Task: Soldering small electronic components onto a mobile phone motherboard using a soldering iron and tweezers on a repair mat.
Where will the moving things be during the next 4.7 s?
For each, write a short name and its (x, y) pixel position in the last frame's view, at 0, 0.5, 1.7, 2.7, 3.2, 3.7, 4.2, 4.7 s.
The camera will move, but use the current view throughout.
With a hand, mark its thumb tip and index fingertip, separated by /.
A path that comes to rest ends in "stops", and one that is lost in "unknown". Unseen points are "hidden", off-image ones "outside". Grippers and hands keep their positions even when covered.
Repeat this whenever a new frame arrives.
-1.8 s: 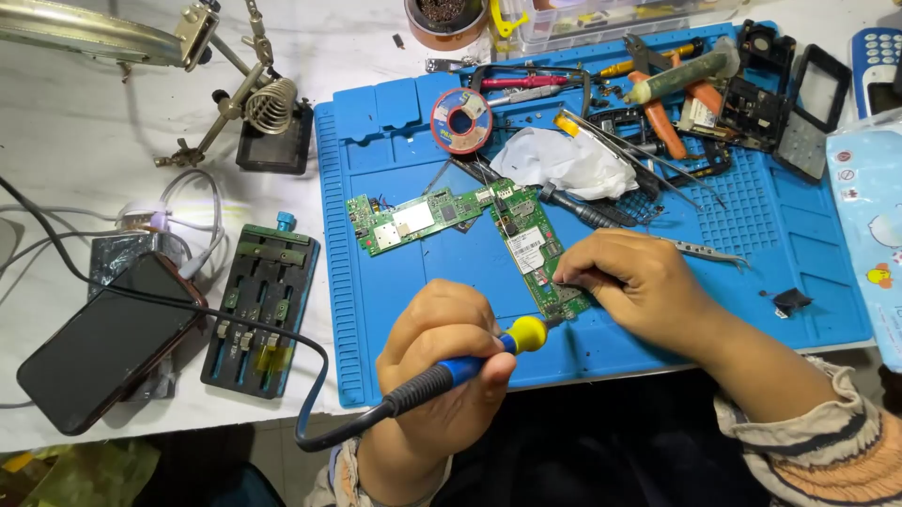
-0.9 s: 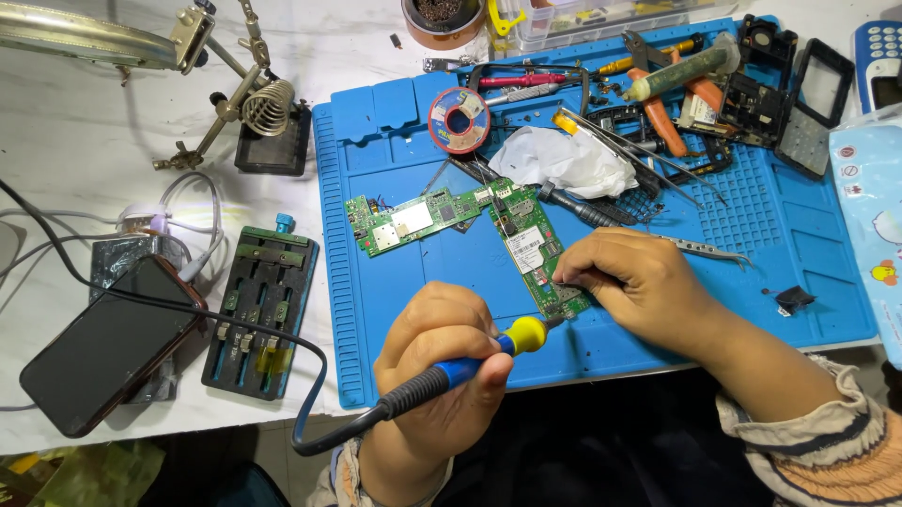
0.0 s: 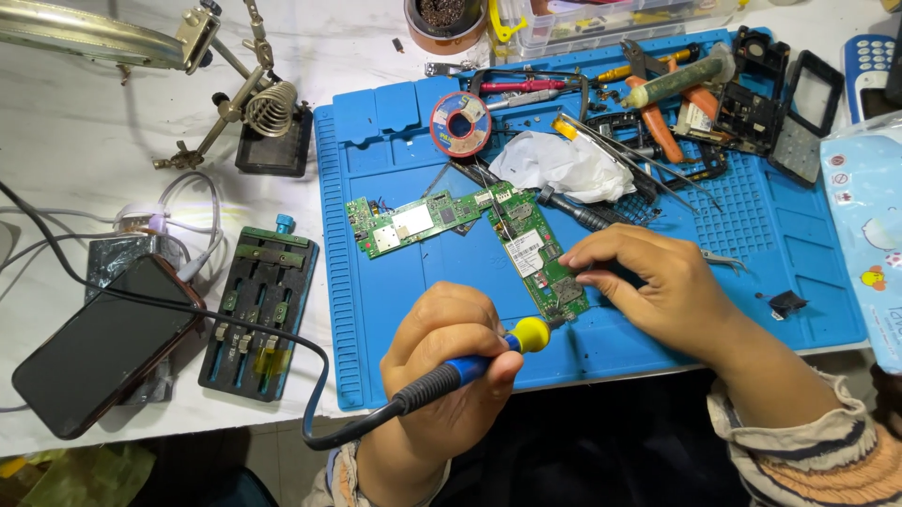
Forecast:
blue and yellow soldering iron: (469, 368) (461, 370) (437, 368) (444, 369) (451, 368) (440, 368) (446, 362) (450, 362)
curved metal tweezers: (715, 258) (680, 254) (635, 310) (637, 315) (633, 314) (628, 308) stops
left hand: (513, 358)/(503, 350) (506, 362)/(493, 355) (472, 358)/(473, 353) (483, 358)/(482, 353) (493, 355)/(487, 352) (480, 355)/(478, 347) (485, 354)/(482, 341) (490, 354)/(482, 343)
right hand: (578, 275)/(570, 264) (703, 276)/(707, 241) (611, 319)/(615, 309) (612, 325)/(616, 314) (614, 323)/(614, 313) (610, 318)/(614, 311) stops

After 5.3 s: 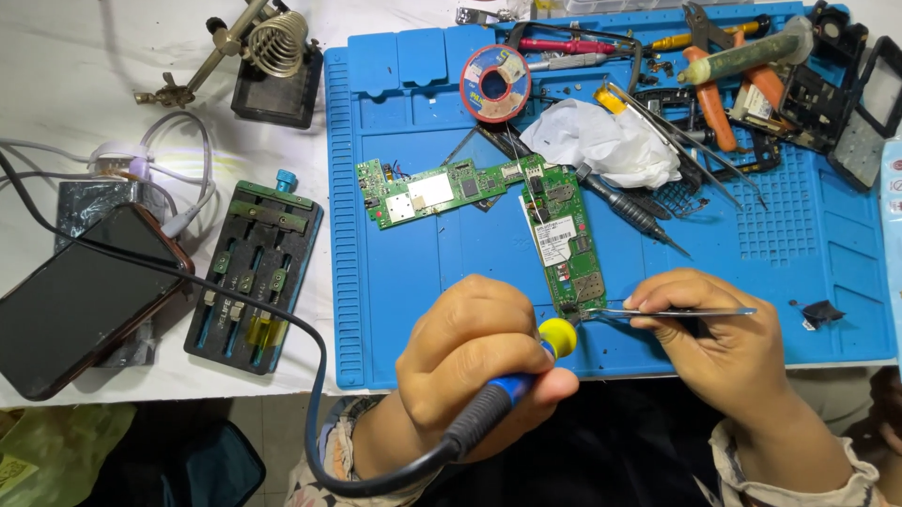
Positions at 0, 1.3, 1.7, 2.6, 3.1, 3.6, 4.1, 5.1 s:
blue and yellow soldering iron: (512, 386) (491, 376) (491, 376) (521, 406) (496, 394) (501, 394) (498, 390) (508, 396)
left hand: (570, 381)/(548, 359) (546, 366)/(530, 352) (547, 369)/(531, 355) (585, 402)/(556, 379) (557, 390)/(540, 369) (561, 391)/(537, 370) (559, 386)/(540, 364) (569, 393)/(544, 372)

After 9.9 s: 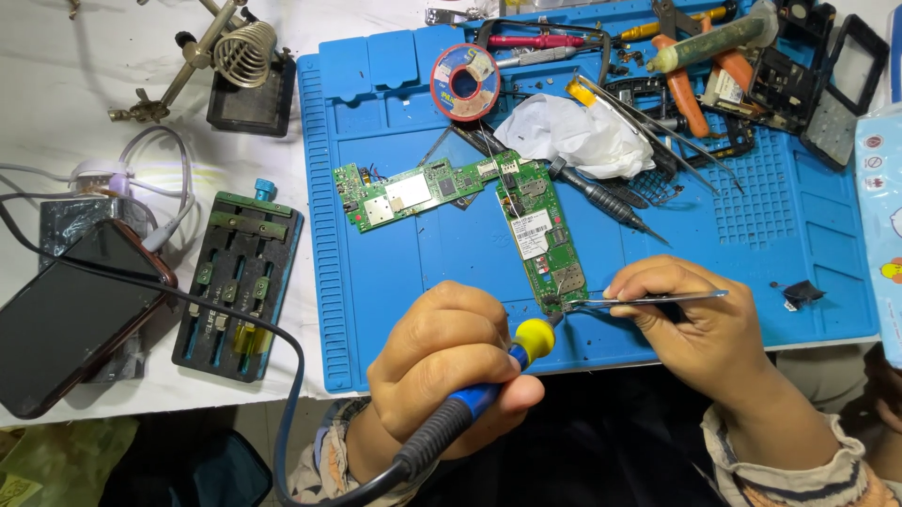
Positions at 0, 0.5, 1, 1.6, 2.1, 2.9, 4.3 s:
blue and yellow soldering iron: (476, 396) (475, 397) (469, 394) (472, 399) (474, 396) (450, 390) (455, 389)
left hand: (536, 385)/(512, 370) (535, 391)/(509, 368) (527, 385)/(504, 368) (534, 389)/(509, 367) (537, 389)/(511, 366) (504, 382)/(493, 363) (503, 385)/(496, 362)

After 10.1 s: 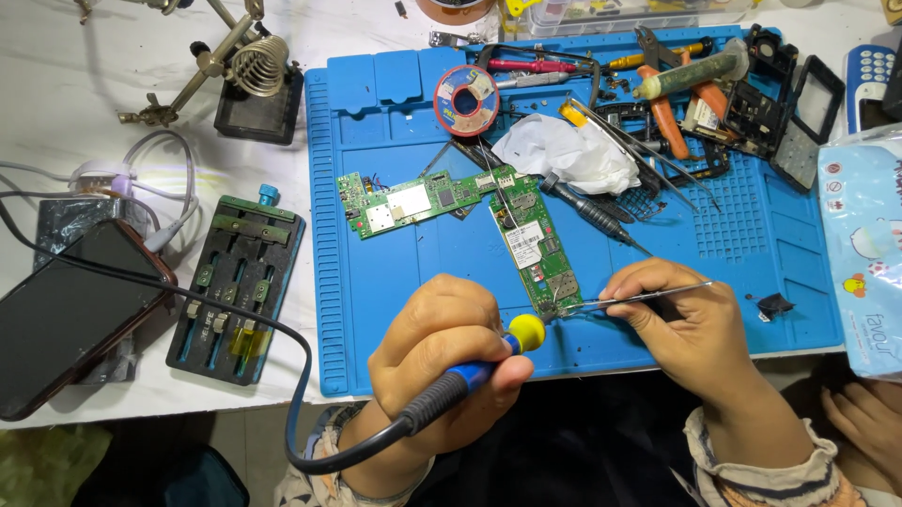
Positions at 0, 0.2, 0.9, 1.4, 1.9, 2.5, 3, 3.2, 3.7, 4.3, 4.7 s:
curved metal tweezers: (638, 296) (639, 296) (637, 296) (637, 293) (639, 291) (641, 281) stops
right hand: (610, 306)/(617, 301) (609, 306)/(617, 301) (610, 305)/(617, 301) (609, 306)/(617, 301) (611, 303)/(617, 299) (608, 289)/(615, 285) (597, 291)/(605, 287) (599, 292)/(607, 287) stops

